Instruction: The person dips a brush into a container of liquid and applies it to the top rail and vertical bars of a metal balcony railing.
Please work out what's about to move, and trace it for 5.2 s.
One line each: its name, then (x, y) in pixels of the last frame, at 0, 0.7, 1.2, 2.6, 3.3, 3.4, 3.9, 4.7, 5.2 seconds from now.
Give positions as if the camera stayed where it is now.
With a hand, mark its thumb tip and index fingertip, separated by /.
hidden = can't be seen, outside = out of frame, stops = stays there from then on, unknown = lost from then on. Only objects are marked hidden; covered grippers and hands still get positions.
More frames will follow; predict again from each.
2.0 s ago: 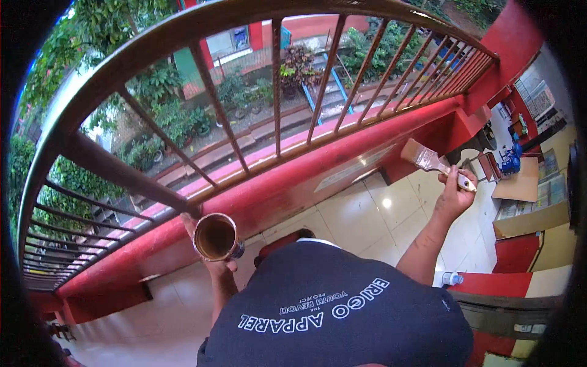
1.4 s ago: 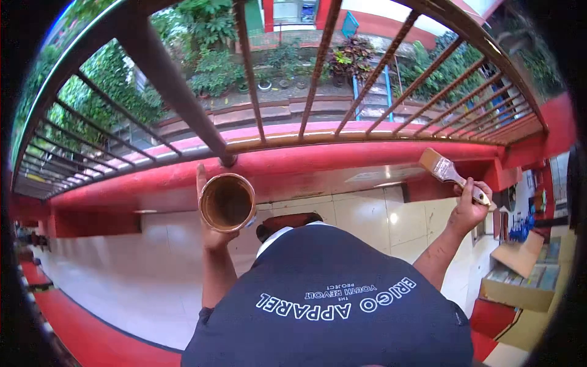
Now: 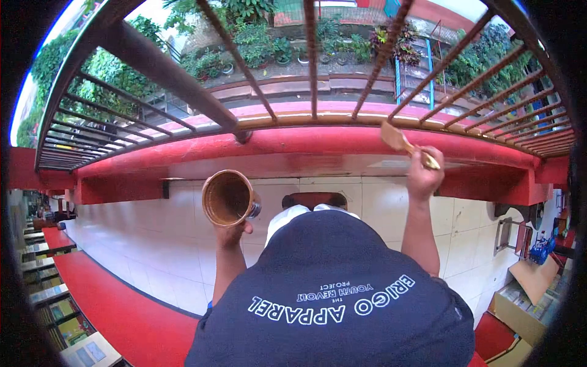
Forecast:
small round paint can: (229, 198) (190, 173) (211, 169) (313, 158) (300, 151) (296, 151) (250, 148) (187, 202) (188, 203)
wooden-handled paintbrush: (408, 146) (351, 162) (189, 195) (336, 152) (367, 136) (366, 130) (325, 129) (206, 68) (202, 74)
left hand: (247, 232)/(229, 184) (205, 196)/(197, 155) (234, 184)/(195, 154) (336, 171)/(296, 140) (323, 160)/(283, 136) (323, 161)/(278, 138) (282, 158)/(245, 137) (212, 211)/(183, 197) (213, 212)/(183, 197)
right hand: (417, 149)/(422, 148) (371, 167)/(379, 167) (203, 223)/(202, 214) (328, 155)/(335, 144) (391, 126)/(399, 123) (394, 119)/(399, 117) (363, 124)/(362, 123) (235, 72)/(246, 72) (223, 76)/(239, 75)

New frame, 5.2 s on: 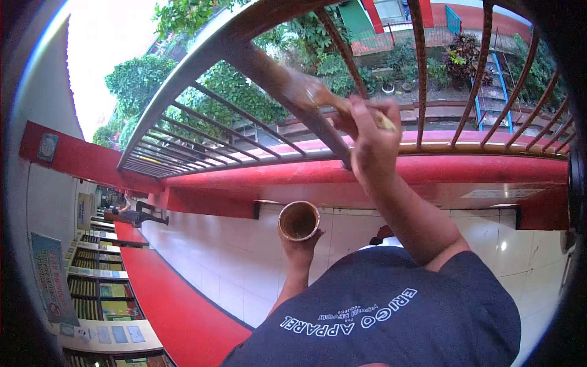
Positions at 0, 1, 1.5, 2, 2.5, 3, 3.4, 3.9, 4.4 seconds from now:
small round paint can: (299, 221) (297, 230) (295, 234) (297, 231) (296, 231) (300, 231) stops
wooden-handled paintbrush: (334, 100) (333, 73) (359, 127) (367, 151) (378, 162) (375, 156) (371, 156) (361, 143) (361, 156)
left hand: (323, 232)/(294, 215) (322, 240)/(291, 224) (314, 239)/(295, 228) (320, 241)/(294, 225) (320, 241)/(292, 224) (319, 239)/(300, 226) (323, 240)/(300, 226) (325, 244)/(298, 227) (323, 242)/(293, 225)
right hand: (355, 104)/(367, 104) (367, 76)/(377, 80) (383, 133)/(390, 136) (373, 148)/(379, 154) (388, 160)/(392, 165) (387, 151)/(391, 157) (375, 151)/(382, 155) (363, 138)/(373, 141) (366, 155)/(374, 157)

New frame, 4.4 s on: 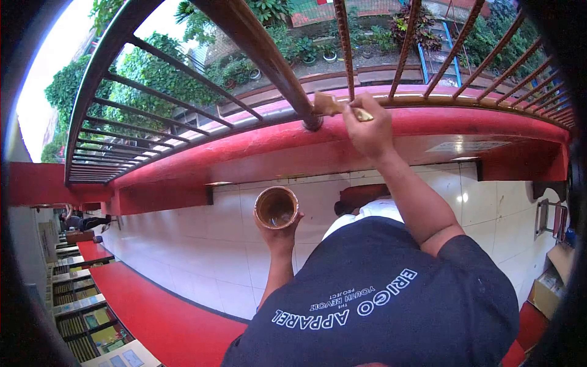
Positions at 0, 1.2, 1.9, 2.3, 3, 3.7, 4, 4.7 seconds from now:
small round paint can: (276, 207) (268, 206) (269, 200) (265, 205) (260, 204) (260, 202) (262, 202) (257, 211)
wooden-handled paintbrush: (339, 107) (317, 44) outside outside hidden hidden hidden outside
left hand: (303, 213)/(265, 200) (295, 210)/(253, 201) (295, 205)/(249, 196) (292, 211)/(247, 202) (282, 211)/(243, 200) (285, 206)/(243, 200) (287, 207)/(246, 198) (284, 214)/(238, 210)
right hand: (345, 106)/(354, 108) (349, 28)/(365, 40) outside outside unknown

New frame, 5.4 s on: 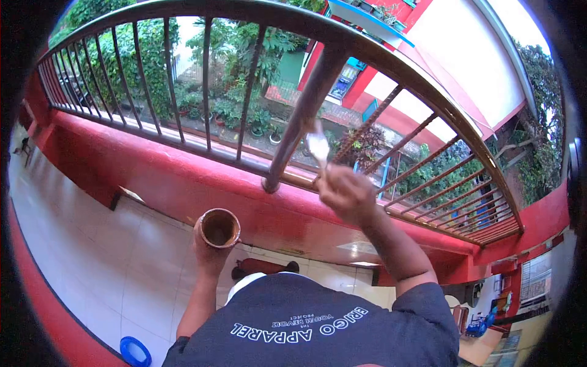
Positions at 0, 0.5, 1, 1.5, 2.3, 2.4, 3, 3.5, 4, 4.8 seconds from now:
small round paint can: (219, 228) (216, 233) (203, 243) (208, 239) (207, 243) (208, 244) (211, 245) (211, 242) (212, 240) (230, 247)
wooden-handled paintbrush: (321, 156) (335, 143) (302, 172) (310, 156) (284, 198) (290, 189) (288, 191) (312, 153) (360, 109) (328, 190)
left hand: (237, 241)/(204, 218) (237, 245)/(199, 223) (223, 251)/(187, 234) (228, 249)/(190, 229) (228, 252)/(191, 233) (227, 253)/(190, 234) (229, 254)/(194, 235) (231, 250)/(195, 232) (233, 251)/(195, 230) (251, 255)/(214, 239)
right hand: (327, 188)/(327, 186) (335, 174)/(341, 177) (309, 190)/(311, 188) (310, 185)/(314, 187) (295, 211)/(295, 212) (297, 200)/(296, 200) (298, 204)/(300, 203) (317, 182)/(320, 183) (366, 137)/(375, 138) (345, 211)/(349, 213)

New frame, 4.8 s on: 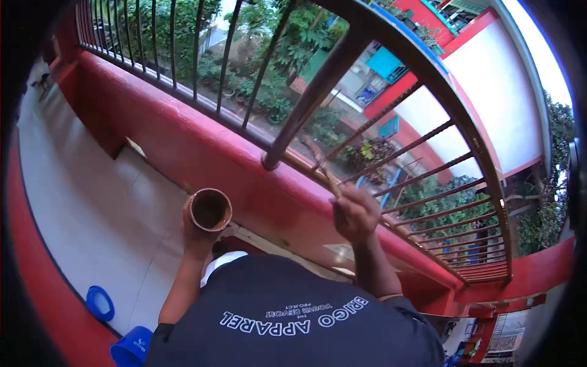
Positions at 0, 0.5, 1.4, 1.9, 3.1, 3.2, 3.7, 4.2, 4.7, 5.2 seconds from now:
small round paint can: (210, 210) (260, 198) (278, 215) (294, 211) (253, 189) (247, 189) (208, 206) (204, 206) stops
wooden-handled paintbrush: (325, 171) (370, 248) (373, 250) (350, 221) (319, 200) (319, 196) (291, 179) (297, 181) (283, 171) (291, 160)
left hand: (230, 224)/(196, 197) (280, 214)/(257, 187) (297, 238)/(279, 208) (305, 231)/(280, 181) (270, 204)/(227, 169) (267, 205)/(222, 171) (232, 219)/(184, 191) (226, 222)/(179, 190) (224, 217)/(178, 190) (224, 215)/(177, 188)
right hand: (338, 198)/(342, 201) (369, 255)/(375, 254) (374, 258)/(380, 257) (363, 223)/(374, 223) (342, 198)/(348, 200) (339, 199)/(345, 201) (291, 190)/(296, 192) (296, 192)/(299, 193) (290, 184)/(292, 186) (298, 171)/(300, 170)

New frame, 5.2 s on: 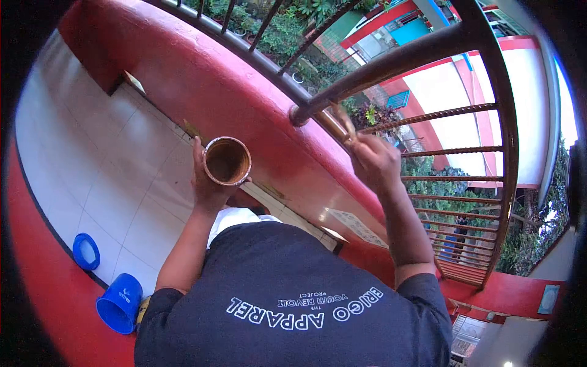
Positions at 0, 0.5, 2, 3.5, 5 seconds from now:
small round paint can: (227, 161) (229, 160) (242, 138) (385, 160) (411, 136)
wooden-handled paintbrush: (349, 130) (464, 106) (557, 121) (453, 202) (459, 186)
left hand: (249, 177)/(196, 140) (253, 180)/(198, 135) (261, 167)/(215, 109) (380, 171)/(368, 134) (411, 170)/(389, 72)
right hand: (355, 145)/(357, 145) (463, 127)/(470, 130) unknown

